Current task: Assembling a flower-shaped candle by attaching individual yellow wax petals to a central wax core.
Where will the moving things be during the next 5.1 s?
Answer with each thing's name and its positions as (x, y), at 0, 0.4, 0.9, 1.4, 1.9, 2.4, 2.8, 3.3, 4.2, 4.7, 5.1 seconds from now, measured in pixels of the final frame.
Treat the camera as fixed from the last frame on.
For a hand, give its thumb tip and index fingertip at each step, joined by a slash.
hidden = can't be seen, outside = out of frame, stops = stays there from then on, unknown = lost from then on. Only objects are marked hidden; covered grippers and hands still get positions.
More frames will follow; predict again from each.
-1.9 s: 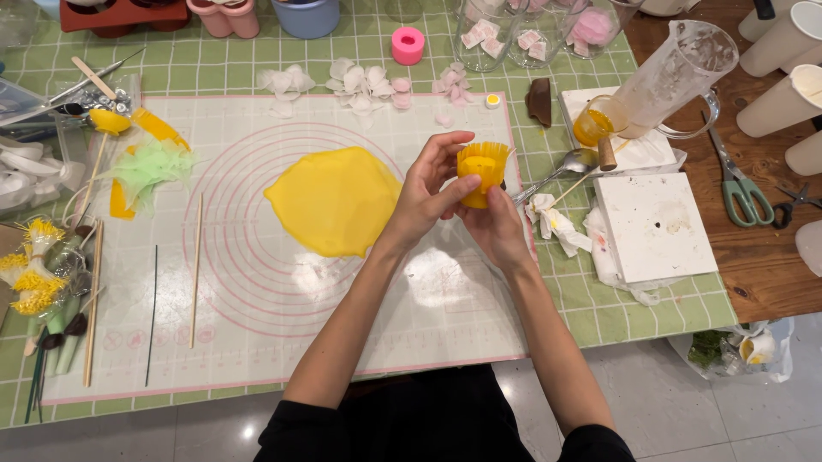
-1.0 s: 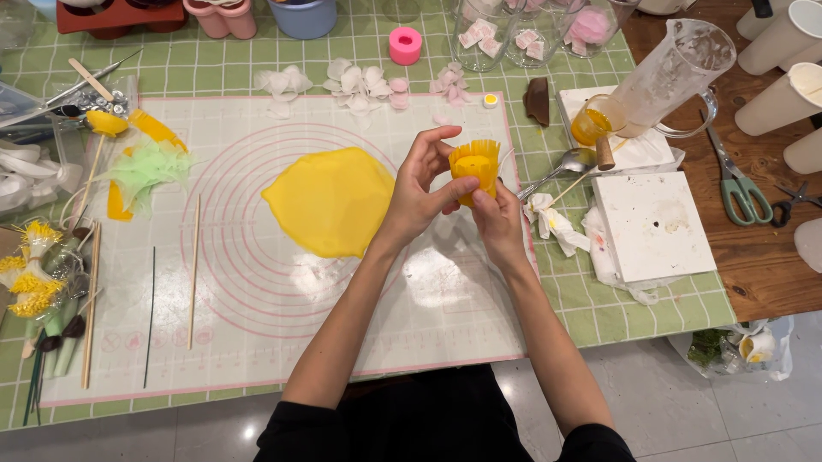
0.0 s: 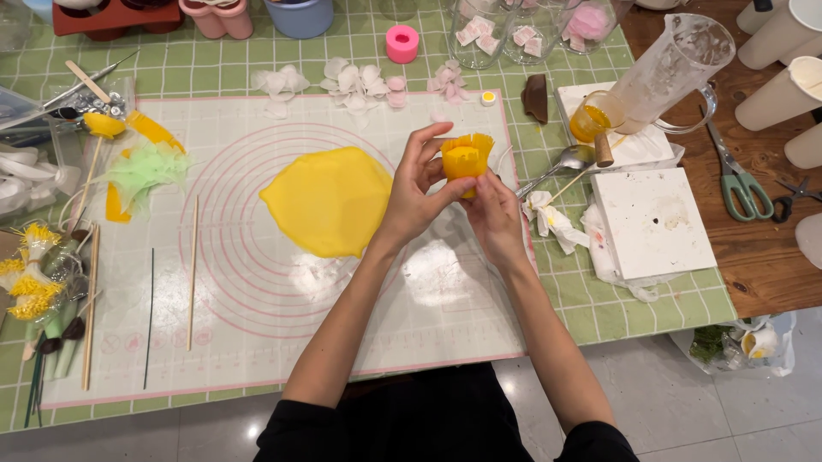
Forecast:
yellow wax flower core with fringed petals: (466, 162) (466, 166) (464, 183) (461, 191) (472, 174) (470, 177) (473, 165) (477, 159) (479, 166) stops
left hand: (469, 184)/(450, 125) (472, 193)/(445, 121) (460, 216)/(456, 124) (456, 227)/(476, 171) (466, 192)/(473, 155) (465, 194)/(473, 160) (460, 182)/(460, 136) (469, 181)/(467, 137) (475, 189)/(473, 145) (474, 181)/(458, 130) (472, 181)/(465, 150)
right hand: (487, 179)/(463, 166) (490, 177)/(461, 159) (494, 206)/(458, 171) (478, 214)/(452, 177) (494, 187)/(455, 180) (494, 190)/(453, 183) (486, 187)/(463, 167) (483, 182)/(491, 144) (470, 194)/(478, 152) (470, 191)/(478, 152) (469, 187)/(477, 154)

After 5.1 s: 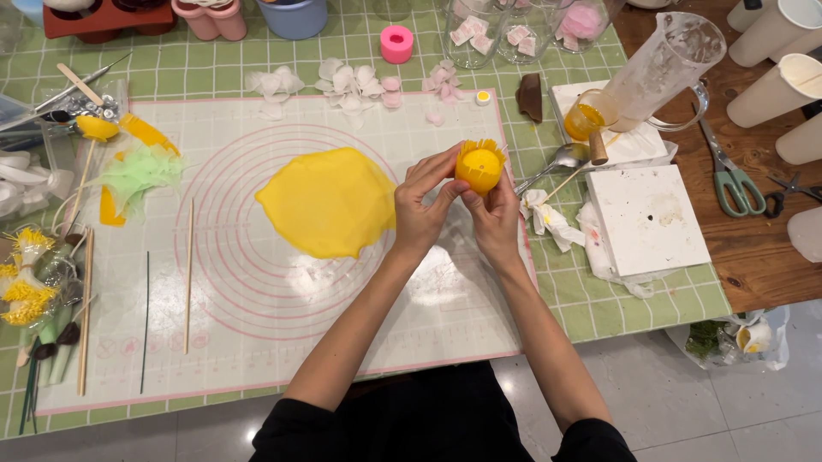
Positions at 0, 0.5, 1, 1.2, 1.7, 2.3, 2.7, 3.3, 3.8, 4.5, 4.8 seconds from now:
left hand: (469, 184)/(462, 153) (465, 184)/(463, 148) (467, 189)/(469, 160) (462, 182)/(468, 157) (468, 181)/(473, 160) (467, 175)/(474, 157) (476, 187)/(476, 162) (479, 203)/(468, 147) (456, 195)/(465, 161) (461, 184)/(467, 148) (446, 176)/(460, 153)
right hand: (466, 190)/(473, 157) (464, 190)/(483, 150) (461, 193)/(483, 151) (459, 194)/(482, 152) (465, 191)/(475, 160) (485, 182)/(480, 159) (495, 172)/(477, 162) (475, 180)/(488, 153) (454, 194)/(477, 149) (464, 188)/(480, 143) (450, 187)/(477, 144)

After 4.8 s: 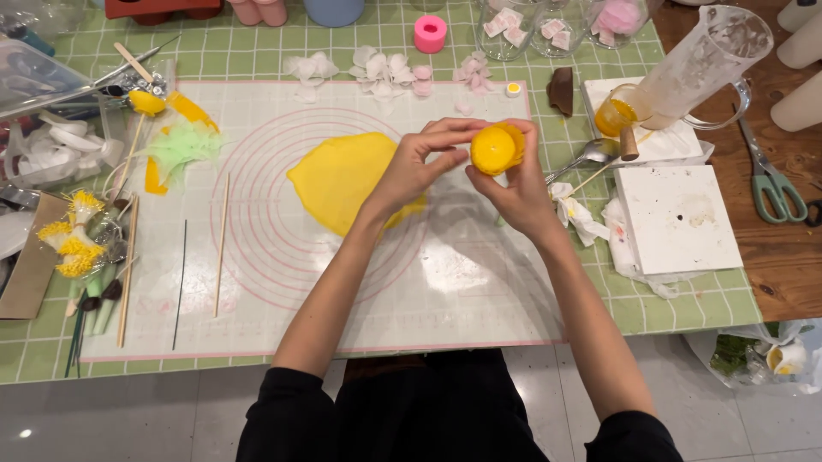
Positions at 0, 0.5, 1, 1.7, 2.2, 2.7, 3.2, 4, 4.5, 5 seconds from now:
yellow wax flower core with fringed petals: (496, 149) (465, 164) (450, 178) (446, 181) (474, 156) (475, 164) (489, 169) (479, 183) (479, 175) (481, 172)
left hand: (466, 157)/(481, 135) (446, 146)/(451, 149) (444, 142)/(445, 150) (467, 159)/(458, 151) (461, 183)/(463, 139) (459, 182)/(468, 144) (463, 190)/(477, 147) (461, 197)/(471, 164) (459, 181)/(471, 159) (456, 171)/(466, 160)
right hand: (470, 169)/(499, 126) (436, 183)/(455, 145) (427, 196)/(439, 161) (429, 207)/(435, 164) (459, 186)/(483, 127) (462, 188)/(476, 140) (459, 174)/(487, 140) (451, 206)/(459, 149) (450, 195)/(468, 138) (450, 184)/(464, 150)

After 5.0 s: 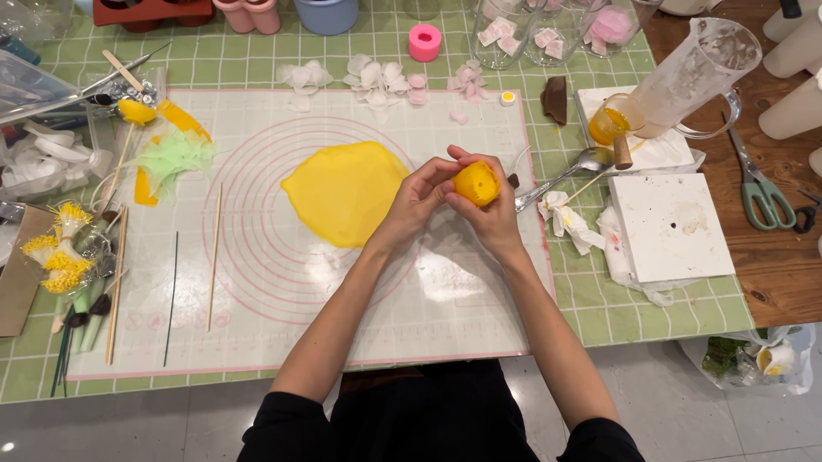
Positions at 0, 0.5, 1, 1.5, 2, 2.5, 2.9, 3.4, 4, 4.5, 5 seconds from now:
yellow wax flower core with fringed petals: (478, 184) (476, 169) (478, 164) (477, 166) (477, 162) (477, 162) (473, 156) (475, 156) (473, 158) (474, 157) (468, 155)
left hand: (452, 183)/(462, 171) (455, 181)/(462, 152) (465, 183)/(465, 154) (456, 174)/(456, 146) (461, 179)/(461, 147) (454, 169)/(458, 147) (452, 171)/(460, 145) (464, 177)/(461, 144) (463, 177)/(457, 144) (460, 175)/(457, 143) (456, 170)/(449, 140)
right hand: (446, 197)/(460, 162) (472, 180)/(474, 141) (481, 173)/(470, 142) (484, 176)/(458, 149) (494, 171)/(464, 148) (493, 171)/(466, 143) (494, 165)/(470, 137) (485, 169)/(465, 154) (486, 170)/(465, 152) (491, 169)/(463, 156) (472, 171)/(460, 152)

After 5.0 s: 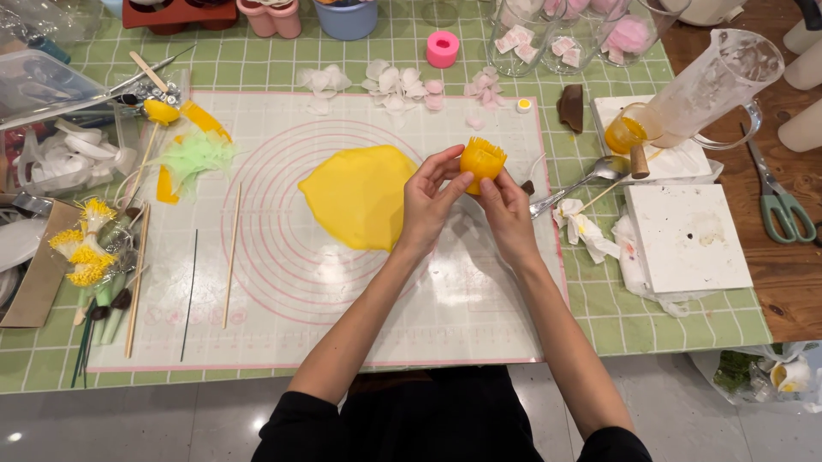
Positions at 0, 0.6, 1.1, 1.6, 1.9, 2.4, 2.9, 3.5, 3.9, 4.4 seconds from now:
yellow wax flower core with fringed petals: (482, 163) (497, 173) (498, 176) (496, 180) (496, 182) (496, 182) (493, 182) (494, 168) stops
left hand: (470, 177)/(463, 148) (479, 187)/(468, 154) (482, 190)/(478, 155) (477, 188)/(476, 162) (476, 189)/(476, 163) (476, 189)/(473, 169) (477, 190)/(473, 168) (494, 194)/(477, 148) (489, 190)/(485, 150) (478, 186)/(480, 145)
right hand: (486, 178)/(474, 159) (515, 176)/(476, 160) (515, 177)/(475, 171) (519, 177)/(478, 167) (519, 178)/(480, 166) (518, 179)/(473, 175) (515, 179)/(470, 175) (527, 167)/(477, 157) (519, 175)/(471, 171) (514, 176)/(471, 168)

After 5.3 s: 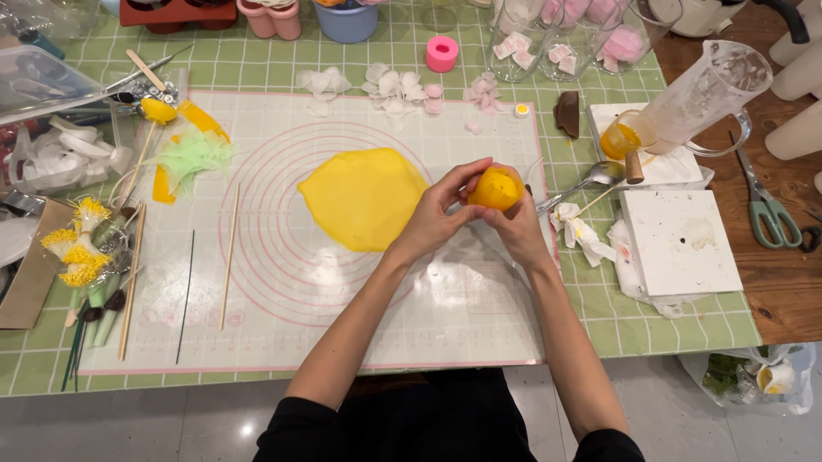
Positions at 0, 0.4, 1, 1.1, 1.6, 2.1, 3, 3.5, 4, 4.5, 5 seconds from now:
yellow wax flower core with fringed petals: (496, 189) (501, 191) (490, 189) (484, 191) (474, 199) (472, 196) (489, 192) (474, 192) (474, 194) (480, 181) (487, 181)
left hand: (487, 212)/(489, 162) (489, 216)/(493, 170) (459, 181)/(466, 166) (468, 191)/(466, 176) (468, 185)/(465, 177) (477, 190)/(477, 172) (485, 200)/(484, 164) (497, 206)/(485, 158) (469, 181)/(463, 152) stops
right hand: (478, 213)/(483, 170) (490, 209)/(485, 174) (467, 202)/(487, 166) (465, 206)/(480, 168) (462, 217)/(477, 163) (458, 215)/(471, 173) (462, 198)/(495, 171) (456, 201)/(482, 170) (451, 204)/(478, 170) (454, 203)/(473, 159) (465, 193)/(489, 159)

